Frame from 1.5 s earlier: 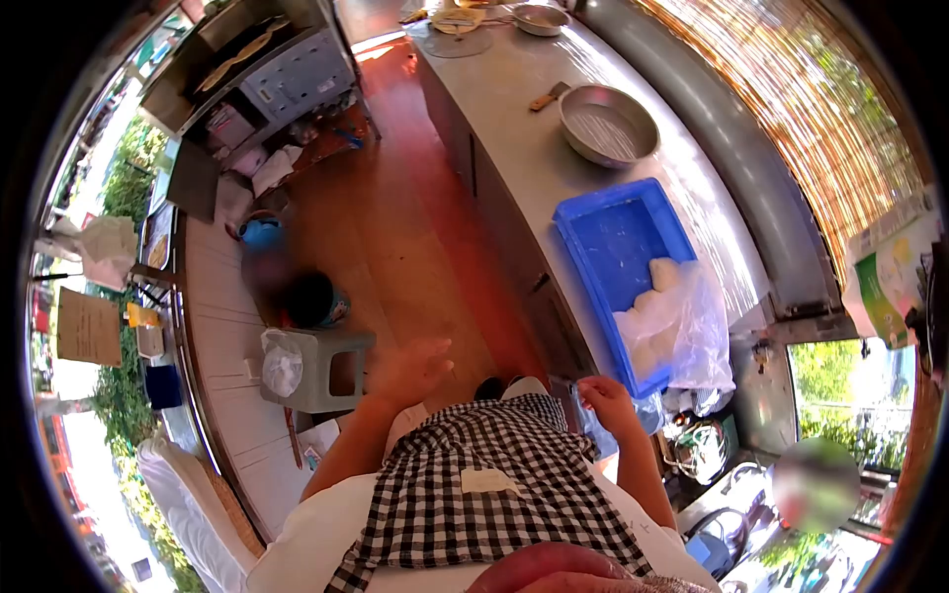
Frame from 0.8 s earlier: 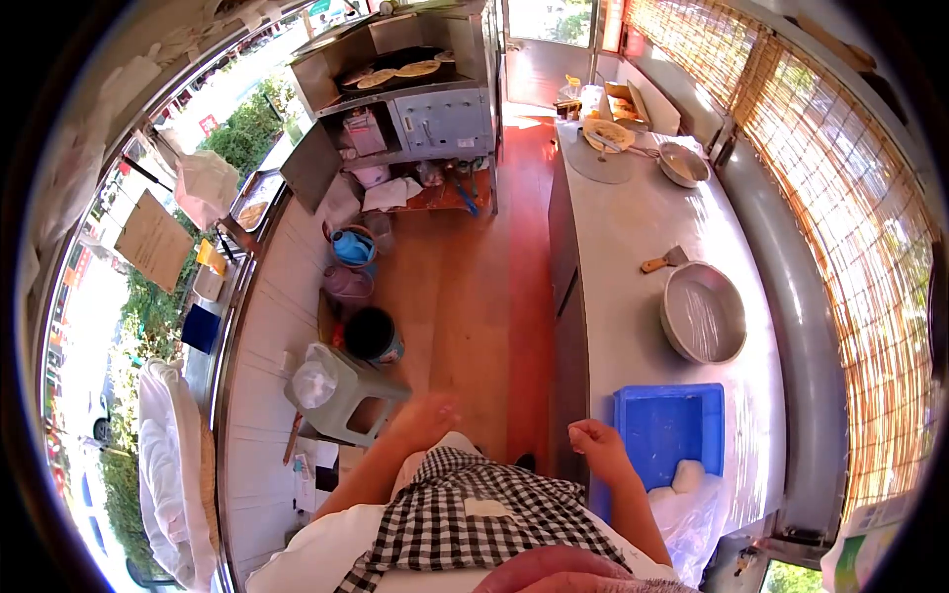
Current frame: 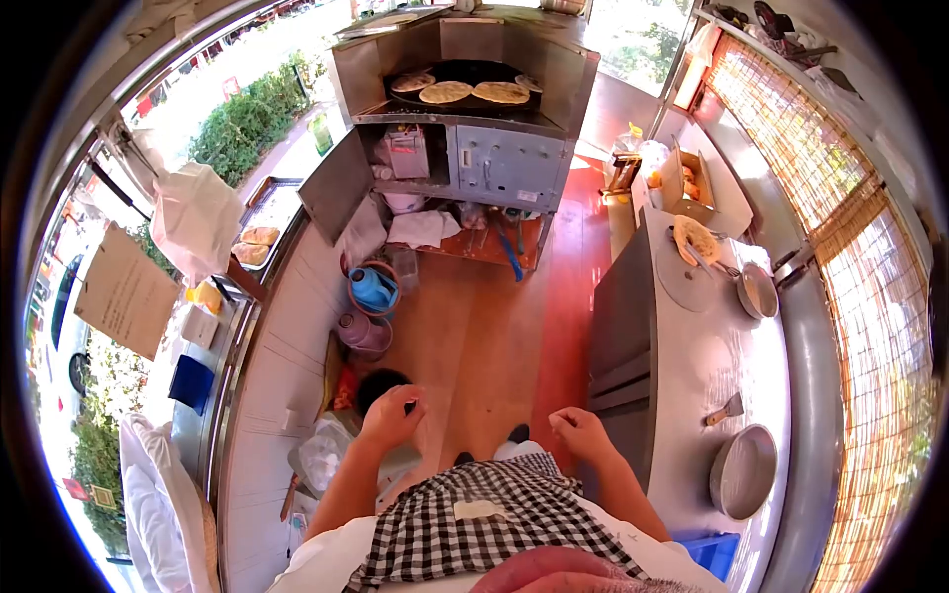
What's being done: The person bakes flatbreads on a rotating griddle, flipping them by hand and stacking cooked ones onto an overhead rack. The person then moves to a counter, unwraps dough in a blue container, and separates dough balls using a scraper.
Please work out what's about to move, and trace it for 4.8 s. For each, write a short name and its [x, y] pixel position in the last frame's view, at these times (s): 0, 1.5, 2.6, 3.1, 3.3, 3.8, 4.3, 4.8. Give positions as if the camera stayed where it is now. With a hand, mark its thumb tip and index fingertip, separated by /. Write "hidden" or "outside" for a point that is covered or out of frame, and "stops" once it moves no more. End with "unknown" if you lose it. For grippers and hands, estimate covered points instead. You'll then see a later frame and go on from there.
round browned flatbread: [414, 82] [414, 82] [414, 83] [400, 17] [387, 16] [390, 27] stops
left hand: [424, 406]/[420, 393] [407, 103]/[404, 98] [419, 88]/[418, 86] [370, 4]/[372, 4] [366, 10]/[361, 14] [392, 19]/[390, 16] [410, 54]/[411, 50] [422, 59]/[423, 55]
right hand: [552, 419]/[552, 422] [535, 240]/[536, 248] [526, 215]/[527, 217] [515, 230]/[515, 230] [517, 240]/[517, 240] [522, 220]/[521, 222] [521, 211]/[521, 214] [522, 219]/[522, 220]

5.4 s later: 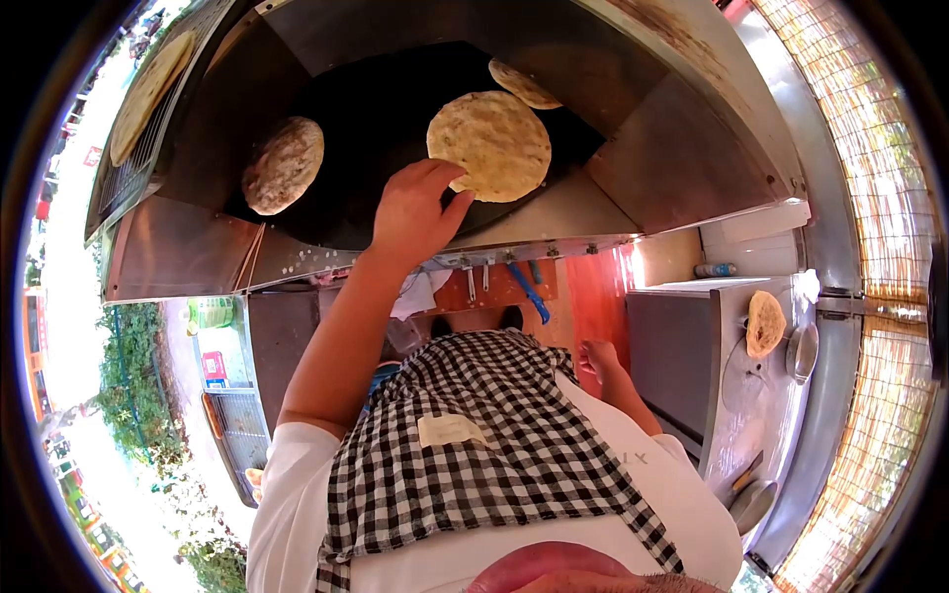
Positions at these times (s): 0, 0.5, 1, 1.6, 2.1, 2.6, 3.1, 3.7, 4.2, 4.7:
round golden flatbread: [489, 145] [507, 140] [507, 138] [515, 115] stops
round speckled flatbread: [283, 165] [283, 165] [283, 165] [295, 179] [352, 182] [416, 173] [426, 170] [452, 164] [432, 143] [432, 143]
left hand: [467, 196]/[462, 174] [498, 172]/[494, 137] [503, 172]/[503, 135] [343, 168]/[326, 153] [366, 194]/[366, 172] [409, 212]/[430, 181] [423, 204]/[437, 167] [433, 194]/[430, 157] [381, 184]/[368, 159] [302, 197]/[287, 183]

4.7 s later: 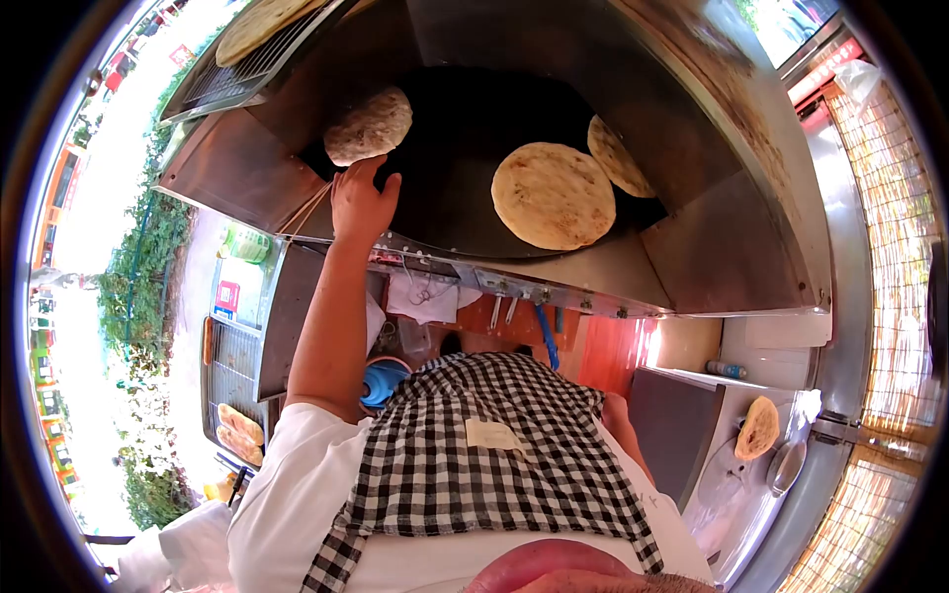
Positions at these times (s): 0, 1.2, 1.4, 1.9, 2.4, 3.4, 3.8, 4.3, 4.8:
round speckled flatbread: [368, 126] [437, 169] [439, 172] [473, 197] [510, 192] stops
golden flatbread with brown spots: [756, 428] [756, 428] [756, 428] [756, 428] [756, 428] [756, 428] [756, 428] [754, 429] [788, 440]
flatbread with dark charred spots: [758, 428] [758, 428] [758, 428] [758, 428] [758, 428] [758, 428] [758, 428] [754, 429] [788, 440]
left hand: [393, 175]/[383, 157] [432, 172]/[427, 157] [443, 192]/[440, 165] [455, 214]/[453, 186] [424, 195]/[423, 188] [442, 209]/[436, 201] [510, 245]/[511, 234] [519, 258]/[518, 248] [529, 252]/[533, 241]
right hand: [598, 390]/[595, 398] [579, 407]/[576, 415] [586, 393]/[581, 398] [581, 397]/[576, 404] [584, 403]/[581, 410] [616, 436]/[611, 435] [736, 430]/[738, 434] [745, 415]/[755, 419] [787, 450]/[785, 453]

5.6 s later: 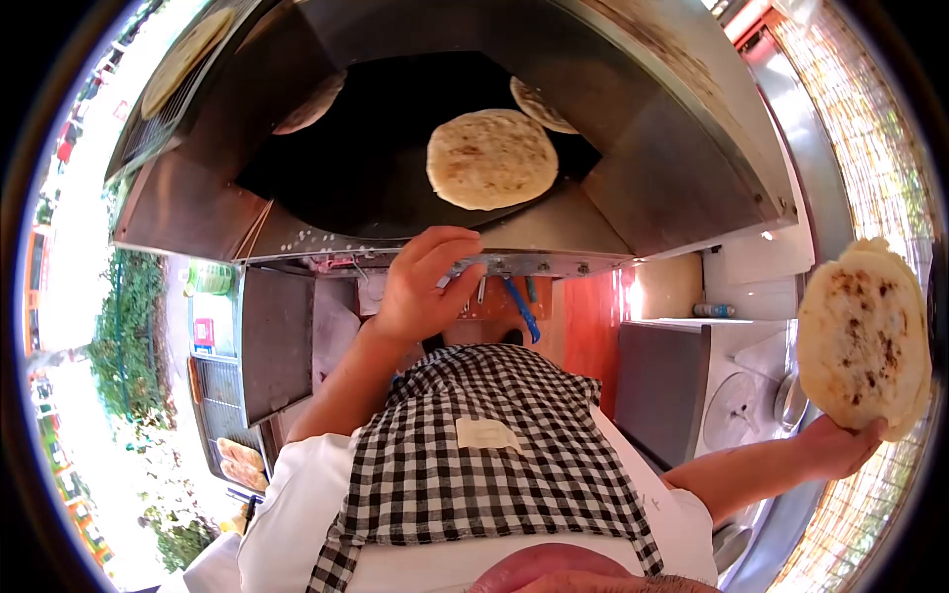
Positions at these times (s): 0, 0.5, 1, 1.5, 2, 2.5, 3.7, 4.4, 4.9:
golden flatbread with brown spots: [869, 338] [532, 81] [336, 132] [382, 133] [360, 162] [358, 158] [440, 150] [472, 154] [472, 154]
flatbread with dark charred spots: [862, 342] [541, 123] [418, 115] [552, 147] [533, 123] [457, 101] [477, 77] stops
left hand: [476, 267]/[477, 247] [363, 270]/[354, 249] [321, 257]/[310, 238] [405, 164]/[394, 135] [364, 204]/[364, 168] [372, 205]/[361, 175] [432, 210]/[420, 176] [346, 222]/[331, 199] [334, 229]/[320, 203]
right hand: [883, 419]/[886, 408] [607, 79]/[606, 74] [456, 77]/[454, 75] [599, 134]/[588, 123] [559, 101]/[555, 94] [415, 119]/[423, 104] [504, 135]/[518, 110] [593, 248]/[597, 228] [581, 268]/[582, 251]

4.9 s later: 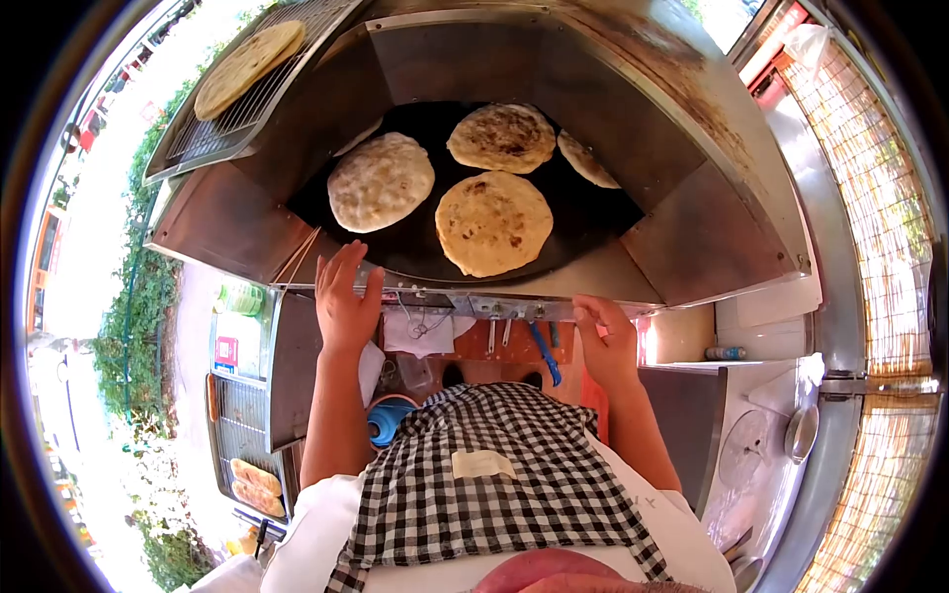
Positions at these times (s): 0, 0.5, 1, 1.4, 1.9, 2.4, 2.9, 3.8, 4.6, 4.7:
round pale flatbread: [380, 181] [380, 181] [380, 195] [381, 218] [381, 218] [381, 218] [381, 218] [381, 218] [396, 228] [403, 228]
left hand: [376, 271]/[364, 248] [386, 248]/[374, 225] [381, 222]/[370, 200] [347, 249]/[333, 231] [330, 265]/[315, 248] [354, 264]/[341, 245] [369, 267]/[355, 246] unknown
right hand: [580, 313]/[581, 299] [595, 332]/[594, 316] [593, 340]/[592, 327] [575, 335]/[572, 321] [545, 326]/[545, 315] [546, 333]/[548, 323] [554, 343]/[556, 333] [512, 316]/[517, 295] [437, 186]/[448, 166] [436, 182]/[448, 165]

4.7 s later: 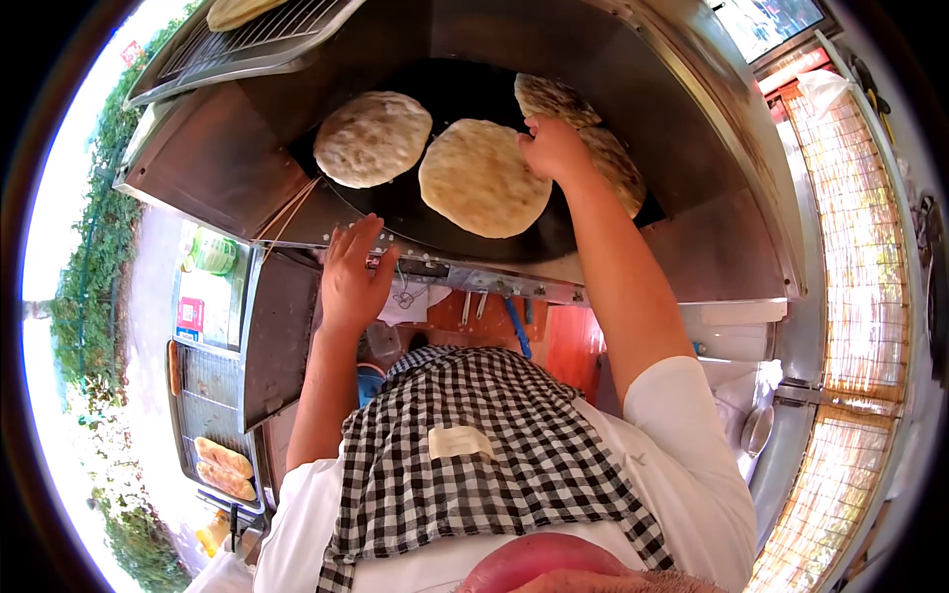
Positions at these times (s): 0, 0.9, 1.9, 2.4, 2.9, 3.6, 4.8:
round golden flatbread: [372, 139] [372, 139] [372, 139] [372, 139] [372, 139] [446, 177] [467, 188]
round pale flatbread: [485, 178] [498, 179] [556, 144] [578, 190] [593, 189] [606, 175] [606, 175]
left hand: [392, 251]/[380, 221] [341, 271]/[326, 247] [402, 253]/[391, 227] [518, 209]/[516, 178] [608, 220]/[603, 173] [458, 201]/[450, 175] [436, 198]/[418, 174]
right hand: [521, 137]/[530, 123] [521, 131]/[522, 132] [613, 122]/[609, 123] [636, 277]/[634, 278] [639, 324]/[634, 325] [612, 320]/[609, 318] [507, 219]/[514, 192]

